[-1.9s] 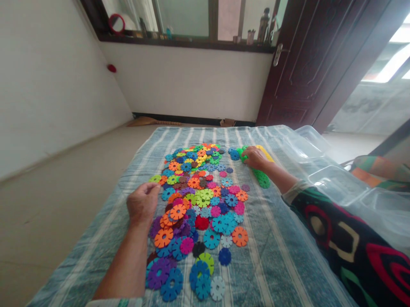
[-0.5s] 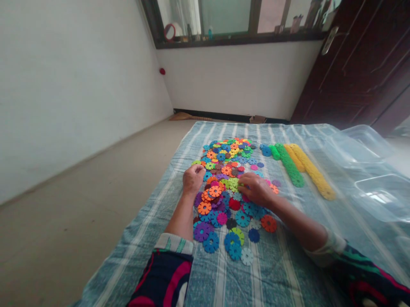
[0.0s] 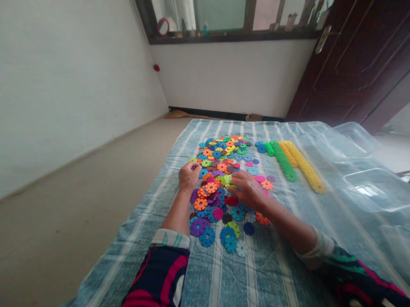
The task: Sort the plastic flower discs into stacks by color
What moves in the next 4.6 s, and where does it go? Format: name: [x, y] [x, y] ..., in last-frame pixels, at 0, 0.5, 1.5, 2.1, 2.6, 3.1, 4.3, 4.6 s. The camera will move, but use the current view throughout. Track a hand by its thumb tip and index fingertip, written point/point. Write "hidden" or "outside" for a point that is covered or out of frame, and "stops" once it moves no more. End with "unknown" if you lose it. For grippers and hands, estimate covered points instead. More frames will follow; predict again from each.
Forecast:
right hand: [229, 189]/[230, 191] [218, 192]/[220, 192] [264, 144]/[262, 146] [263, 147]/[260, 150] [235, 185]/[236, 190] [219, 211]/[223, 199] [268, 146]/[265, 148] [267, 145]/[264, 146]

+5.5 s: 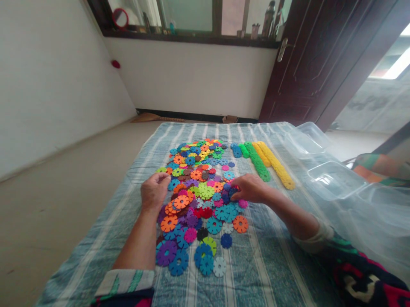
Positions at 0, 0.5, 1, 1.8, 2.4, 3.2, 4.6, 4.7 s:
small blue flower disc: [233, 193] [232, 188] hidden hidden [239, 155] stops
left hand: [170, 177]/[169, 176] [170, 177]/[169, 177] [169, 177]/[168, 177] [169, 178]/[169, 177] [169, 177]/[169, 177] [169, 177]/[169, 177] [176, 181]/[178, 181] [177, 181]/[178, 181]
right hand: [233, 198]/[234, 192] [236, 190]/[234, 194] unknown

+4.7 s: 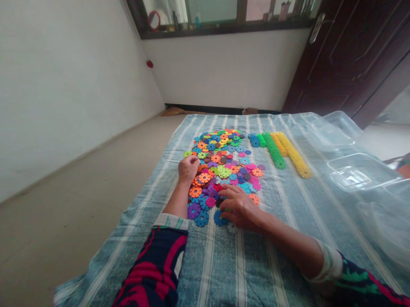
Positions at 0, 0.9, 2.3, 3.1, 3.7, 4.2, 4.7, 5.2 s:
large blue flower disc: [220, 217] [221, 213] [245, 159] [253, 141] stops
large blue flower disc: [202, 218] [202, 218] [202, 218] [202, 218] [202, 218] [202, 218] [206, 209] [221, 183]
right hand: [221, 214]/[220, 212] [225, 212]/[225, 212] [244, 165]/[242, 169] [257, 141]/[255, 140] [253, 146]/[252, 144] [202, 205]/[203, 200] [206, 220]/[207, 203] [220, 185]/[221, 188]

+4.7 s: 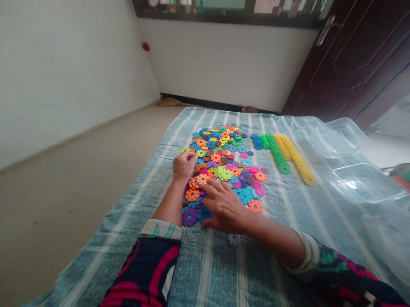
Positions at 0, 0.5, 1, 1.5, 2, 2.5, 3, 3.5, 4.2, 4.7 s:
large blue flower disc: [204, 216] [223, 187] [239, 164] [252, 148] [258, 142] [258, 142] [257, 143] [257, 143] [257, 143] hidden
large blue flower disc: [210, 197] [210, 197] [210, 197] [210, 197] [210, 197] [210, 197] [210, 197] [210, 197] [216, 186] [258, 143]
right hand: [203, 227]/[205, 208] [220, 188]/[221, 192] [238, 158]/[236, 167] [250, 145]/[251, 149] [263, 143]/[254, 142] [261, 147]/[257, 142] [258, 149]/[258, 145] [222, 181]/[227, 182] [216, 188]/[217, 195] [261, 141]/[262, 148]

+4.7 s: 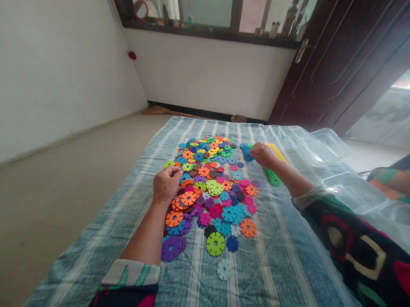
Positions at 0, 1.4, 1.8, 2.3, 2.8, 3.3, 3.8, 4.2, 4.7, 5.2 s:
large blue flower disc: [176, 228] [176, 228] hidden hidden hidden hidden hidden [188, 220] [220, 181] [251, 156]
large orange flower disc: [174, 218] [174, 218] [174, 218] [178, 220] [175, 222] [178, 226] [173, 228] stops
right hand: [252, 153]/[253, 159] [195, 219]/[197, 221] [189, 231]/[184, 229] [186, 223]/[188, 216] [185, 215]/[180, 212] [191, 217]/[186, 216] [189, 223]/[187, 218] [189, 229]/[186, 221] [221, 183]/[219, 187] [253, 154]/[254, 160]

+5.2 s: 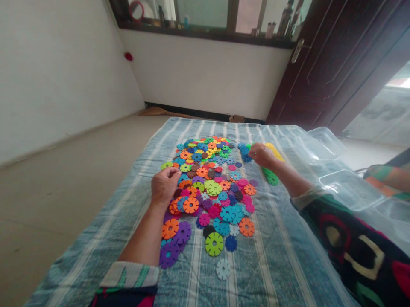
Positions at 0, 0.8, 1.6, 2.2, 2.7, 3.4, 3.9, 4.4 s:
blue flower disc: [183, 204] [183, 204] [184, 206] [192, 198] [248, 157] [248, 158] stops
right hand: [250, 154]/[252, 160] [248, 162]/[246, 158] [184, 217]/[190, 209] [195, 197]/[196, 201] [250, 156]/[251, 161] [250, 159]/[248, 156] [238, 168]/[237, 168] [225, 206]/[225, 202]

